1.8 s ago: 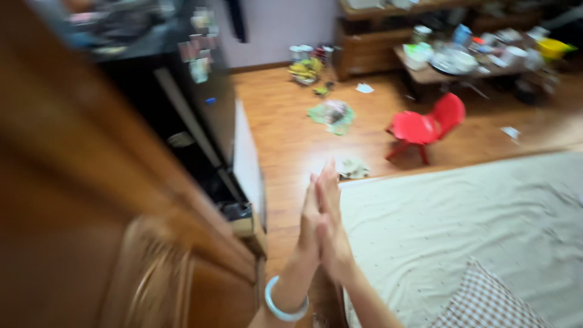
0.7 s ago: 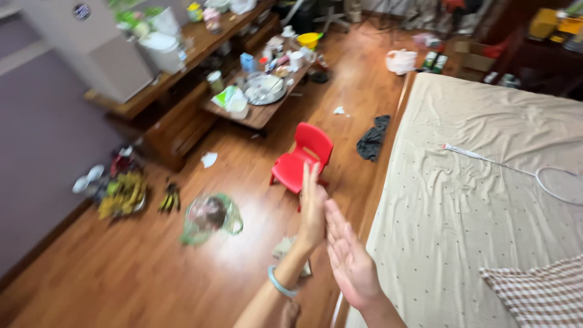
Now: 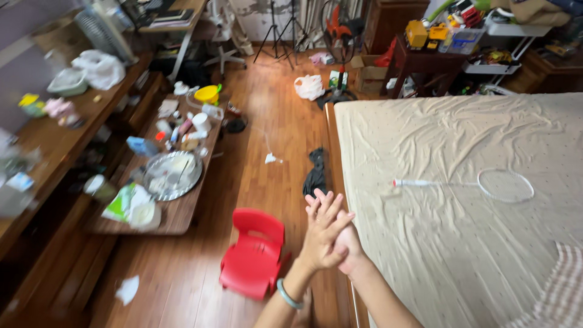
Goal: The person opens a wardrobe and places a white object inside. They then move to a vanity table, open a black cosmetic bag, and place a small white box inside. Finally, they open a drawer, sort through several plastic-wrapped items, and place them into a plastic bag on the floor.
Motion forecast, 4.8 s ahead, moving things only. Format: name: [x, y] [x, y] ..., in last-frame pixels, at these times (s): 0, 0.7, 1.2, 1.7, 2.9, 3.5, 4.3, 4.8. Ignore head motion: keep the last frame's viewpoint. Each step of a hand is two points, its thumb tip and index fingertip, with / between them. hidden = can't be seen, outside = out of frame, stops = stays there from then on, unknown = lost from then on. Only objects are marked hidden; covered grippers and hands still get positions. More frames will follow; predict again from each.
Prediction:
left hand: [346, 246]/[351, 214] [296, 42]/[304, 44] [267, 43]/[265, 44] outside outside outside outside outside
right hand: [339, 206]/[318, 193] [317, 81]/[312, 86] [287, 20]/[277, 23] outside outside outside outside outside

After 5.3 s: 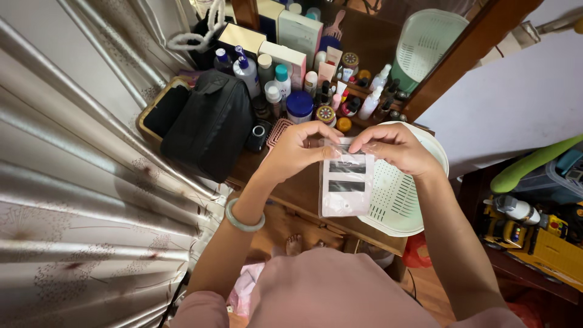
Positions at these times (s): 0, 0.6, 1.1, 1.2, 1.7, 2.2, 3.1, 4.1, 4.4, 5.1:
white packet of black hairpins: [347, 179] [331, 147] [312, 145] [313, 144] [305, 148] [312, 176] [341, 227] hidden hidden [517, 206]
black cosmetic bag: [210, 126] [210, 126] [210, 126] [210, 126] [210, 126] [210, 126] [211, 132] [317, 190] [348, 186] [361, 176]
white and mint colander basket: [403, 180] [403, 180] [403, 180] [403, 180] [403, 180] [403, 180] [399, 178] [441, 197] [521, 245] outside
left hand: [335, 149]/[338, 142] [319, 146]/[314, 140] [291, 151]/[295, 138] [295, 151]/[293, 133] [289, 131]/[289, 139] [299, 170]/[302, 167] [207, 101]/[197, 99] [310, 235]/[315, 223] [324, 229]/[328, 227] [349, 225]/[360, 216]
right hand: [365, 149]/[356, 147] [331, 137]/[332, 113] [341, 122]/[315, 131] [318, 135]/[311, 133] [306, 151]/[303, 140] [316, 168]/[312, 168] [351, 226]/[353, 222] [466, 270]/[467, 263] [516, 316]/[515, 316] [516, 208]/[518, 215]

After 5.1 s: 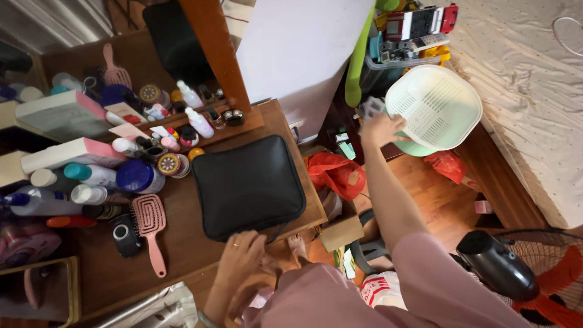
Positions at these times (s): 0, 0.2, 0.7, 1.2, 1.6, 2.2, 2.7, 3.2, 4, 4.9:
white packet of black hairpins: [372, 108] [349, 114] [339, 159] [327, 236] [317, 231] [295, 246] [331, 237] [316, 247] [268, 237] [242, 187]
white and mint colander basket: [433, 108] [422, 108] [409, 113] stops
left hand: [261, 251]/[263, 238] [244, 227]/[243, 217] [213, 217]/[196, 204] [267, 235]/[270, 217] [270, 233]/[272, 224] [277, 228]/[272, 226] [257, 241]/[255, 239] [218, 241]/[213, 245] [190, 237]/[184, 236] [193, 217]/[192, 215]
right hand: [370, 115]/[375, 118] [354, 110]/[357, 114] [347, 155]/[338, 145] [332, 224]/[328, 228] [274, 229]/[271, 219] [281, 227]/[284, 212] [287, 220]/[295, 219] [276, 233]/[284, 232] [229, 237]/[213, 227] [210, 177]/[219, 153]

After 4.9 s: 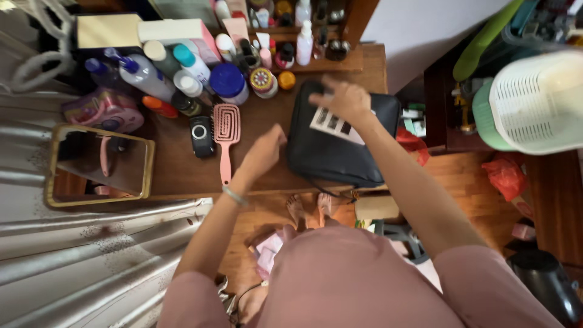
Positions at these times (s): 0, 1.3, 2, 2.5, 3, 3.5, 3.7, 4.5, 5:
white packet of black hairpins: [337, 126] [359, 214] [427, 155] [406, 71] [362, 166] [368, 170] [366, 166] [432, 178] [429, 146]
black cosmetic bag: [342, 137] [345, 131] [348, 129] [348, 133] [346, 134] [341, 130] [344, 131] [354, 133] [358, 131]
left hand: [279, 140]/[279, 137] [337, 187]/[370, 146] [346, 186]/[371, 146] [344, 173]/[350, 136] [288, 149]/[286, 145] [279, 101]/[278, 100] [286, 88]/[288, 87] [345, 150]/[357, 126] [345, 81]/[349, 62]
right hand: [311, 104]/[324, 82] [365, 181]/[371, 180] [410, 135]/[411, 133] [361, 73]/[365, 64] [318, 193]/[298, 142] [326, 187]/[301, 158] [318, 180]/[295, 150] [447, 177]/[438, 170] [447, 142]/[443, 132]

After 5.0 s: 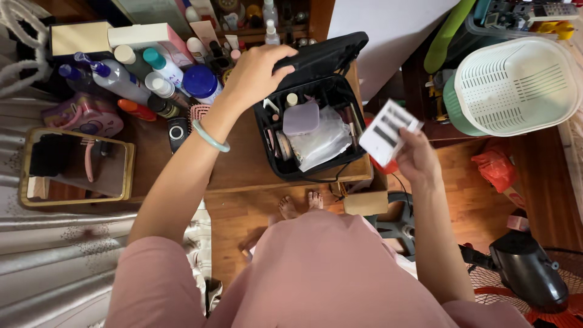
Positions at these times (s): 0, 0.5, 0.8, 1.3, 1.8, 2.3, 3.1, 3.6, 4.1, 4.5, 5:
white packet of black hairpins: [390, 133] [327, 172] [304, 136] [333, 159] [310, 78] [339, 98] [291, 106] [293, 129] [296, 107] [305, 113] [285, 107]
black cosmetic bag: [312, 118] [306, 115] [305, 113] [304, 112] [301, 110] stops
small lilac box: [302, 118] [302, 118] [291, 109] [254, 78] [254, 78] [254, 78] [254, 78] [258, 65] [285, 68] [301, 70] [292, 76]
left hand: [294, 71]/[295, 53] [290, 63]/[290, 47] [290, 55]/[290, 41] [288, 53]/[288, 41] [282, 49]/[281, 37] [281, 48]/[280, 36] [282, 51]/[280, 38] [280, 47]/[277, 34] stops
right hand: [404, 127]/[402, 119] [337, 166]/[333, 155] [317, 136]/[309, 121] [336, 149]/[332, 144] [325, 88]/[330, 83] [353, 93]/[350, 85] [296, 101]/[298, 85] [307, 127]/[306, 109] [315, 111]/[314, 107] [316, 111]/[322, 108] [301, 99]/[312, 93]

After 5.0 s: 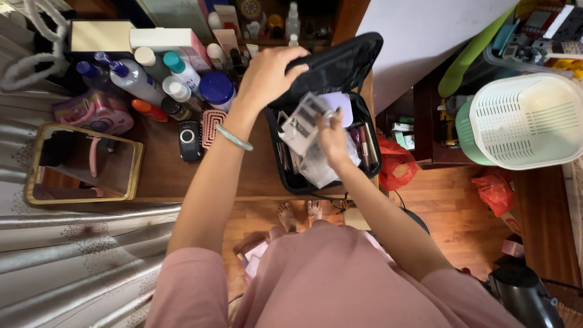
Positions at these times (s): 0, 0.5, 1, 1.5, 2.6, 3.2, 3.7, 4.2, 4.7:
white packet of black hairpins: [305, 123] [324, 126] [326, 132] hidden hidden hidden hidden hidden hidden
black cosmetic bag: [323, 128] [322, 127] [328, 138] [326, 137] [329, 139] [327, 138] [329, 137] [326, 137] [331, 141]
left hand: [308, 66]/[307, 52] [307, 66]/[305, 53] [314, 124]/[323, 110] [329, 191]/[333, 173] [349, 179]/[355, 117] [349, 176]/[354, 113] [350, 177]/[355, 114] [276, 95]/[284, 83] [284, 108]/[297, 103]
right hand: [319, 114]/[329, 108] [338, 122]/[335, 123] [400, 136]/[393, 134] [377, 145]/[378, 134] [361, 82]/[364, 93] [374, 98]/[379, 109] [330, 193]/[335, 200] [298, 132]/[307, 113] [286, 139]/[298, 101]

